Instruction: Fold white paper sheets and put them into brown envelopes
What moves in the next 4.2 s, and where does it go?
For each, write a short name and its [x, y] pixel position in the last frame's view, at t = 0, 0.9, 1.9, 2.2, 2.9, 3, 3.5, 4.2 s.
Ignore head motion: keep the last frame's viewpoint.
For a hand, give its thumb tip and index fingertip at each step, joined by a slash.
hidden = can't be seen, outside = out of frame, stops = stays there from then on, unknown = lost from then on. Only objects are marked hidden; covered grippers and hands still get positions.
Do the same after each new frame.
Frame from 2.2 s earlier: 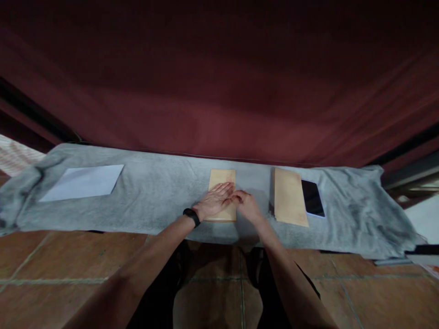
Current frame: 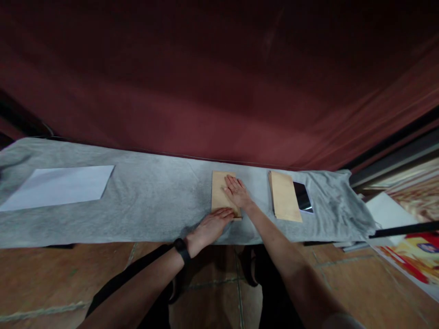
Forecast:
left hand: [225, 221]/[237, 217] [227, 226]/[236, 223] [232, 233]/[235, 220] [231, 227]/[235, 218] [232, 189]/[235, 181] [232, 191]/[237, 184] [234, 209]/[239, 200] [229, 220]/[235, 209]
right hand: [226, 189]/[225, 179] [219, 189]/[216, 180] [233, 224]/[232, 209] [232, 224]/[231, 209] [231, 223]/[232, 207] [231, 223]/[232, 207] [234, 222]/[232, 210] [239, 219]/[234, 209]

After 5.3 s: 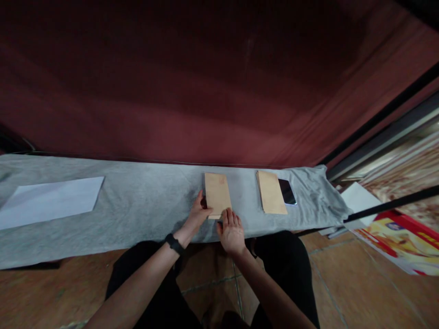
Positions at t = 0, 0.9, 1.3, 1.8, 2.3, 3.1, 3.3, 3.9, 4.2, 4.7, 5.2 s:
left hand: [212, 209]/[205, 189] [216, 211]/[213, 196] [217, 212]/[219, 207] [234, 234]/[235, 215] [235, 237]/[239, 219] [232, 240]/[238, 223] [232, 242]/[237, 224] [232, 245]/[241, 223] [232, 232]/[240, 224] [225, 208]/[224, 195] [226, 212]/[226, 199]
right hand: [219, 224]/[223, 211] [225, 216]/[221, 221] [224, 208]/[220, 200] [221, 188]/[219, 180] [215, 191]/[211, 182] [213, 206]/[207, 202] [216, 207]/[209, 207] [220, 204]/[214, 197] [221, 195]/[219, 186] [225, 209]/[222, 197] [227, 228]/[223, 214]

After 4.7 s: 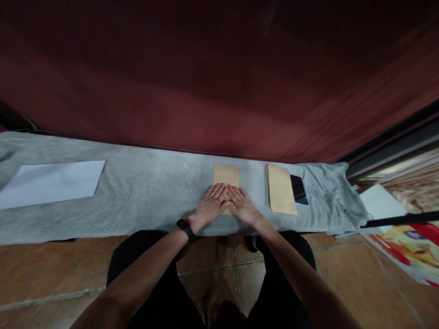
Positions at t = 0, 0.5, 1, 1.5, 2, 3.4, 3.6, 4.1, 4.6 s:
left hand: [229, 203]/[228, 189] [229, 207]/[231, 193] [229, 207]/[231, 194] [236, 192]/[237, 180] [238, 184]/[240, 175] [238, 205]/[241, 195] [237, 208]/[241, 197] [237, 220]/[240, 205] [237, 230]/[237, 208]
right hand: [228, 204]/[226, 190] [230, 225]/[227, 209] [232, 229]/[230, 212] [232, 227]/[229, 212] [232, 226]/[229, 212] [240, 221]/[233, 216] [240, 221]/[234, 218] [243, 218]/[237, 214] [233, 215]/[230, 202]

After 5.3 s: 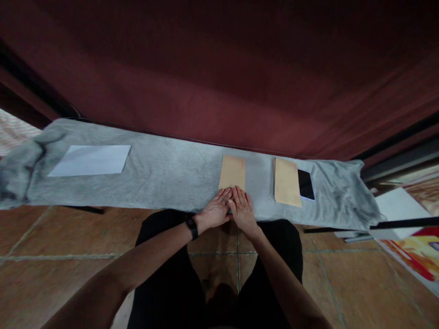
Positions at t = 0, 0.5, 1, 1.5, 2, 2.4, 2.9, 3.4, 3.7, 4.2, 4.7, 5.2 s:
left hand: [234, 216]/[236, 195] [234, 219]/[233, 195] [228, 214]/[230, 193] [229, 217]/[230, 196] [231, 218]/[232, 197] [232, 220]/[235, 199] [233, 220]/[236, 199] [233, 221]/[236, 200] [233, 222]/[236, 200] [232, 221]/[234, 201] [232, 218]/[236, 203] [231, 206]/[237, 198]
right hand: [230, 202]/[232, 190] [234, 206]/[240, 193] [224, 206]/[229, 193] [230, 210]/[235, 195] [233, 206]/[232, 193] [232, 187]/[231, 177] [235, 170]/[237, 162] [235, 176]/[236, 165] [234, 184]/[234, 172] [231, 197]/[231, 184] [236, 205]/[237, 192] [243, 196]/[242, 193]

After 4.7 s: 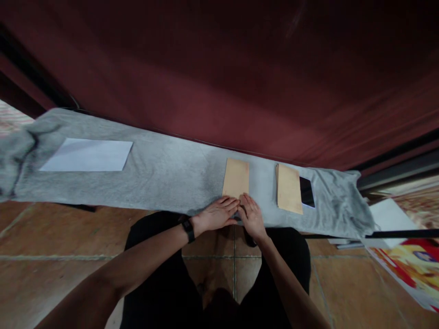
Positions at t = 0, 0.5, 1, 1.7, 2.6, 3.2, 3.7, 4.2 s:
brown envelope: [236, 181] [236, 181] [227, 172] [235, 180] stops
left hand: [237, 222]/[240, 207] [236, 210]/[241, 202] [231, 183]/[231, 181] [243, 214]/[244, 200] [242, 222]/[247, 204] stops
right hand: [241, 209]/[242, 196] [248, 200]/[247, 197] [248, 190]/[245, 188] [246, 199]/[246, 194] [233, 172]/[236, 164] [230, 181]/[229, 171] [232, 183]/[230, 174] [238, 183]/[238, 174]

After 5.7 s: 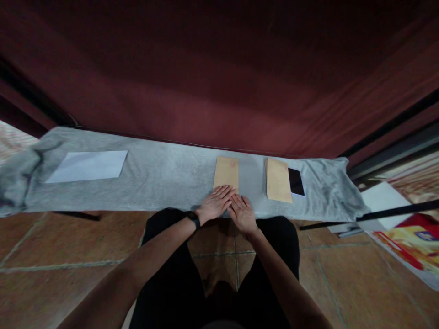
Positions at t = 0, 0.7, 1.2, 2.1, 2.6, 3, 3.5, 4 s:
brown envelope: [226, 176] [226, 176] [226, 176] [226, 176] [226, 176] [227, 176] [257, 166] [281, 178]
left hand: [231, 203]/[235, 191] [230, 203]/[230, 188] [217, 194]/[213, 183] [240, 174]/[238, 165] [232, 187]/[233, 179] [221, 189]/[212, 176] [262, 188]/[258, 181] [257, 201]/[256, 195]
right hand: [229, 209]/[228, 199] [233, 208]/[233, 197] [236, 207]/[236, 197] [229, 208]/[230, 197] [229, 208]/[230, 197] [231, 204]/[233, 194] [265, 189]/[260, 194] [282, 192]/[278, 198]

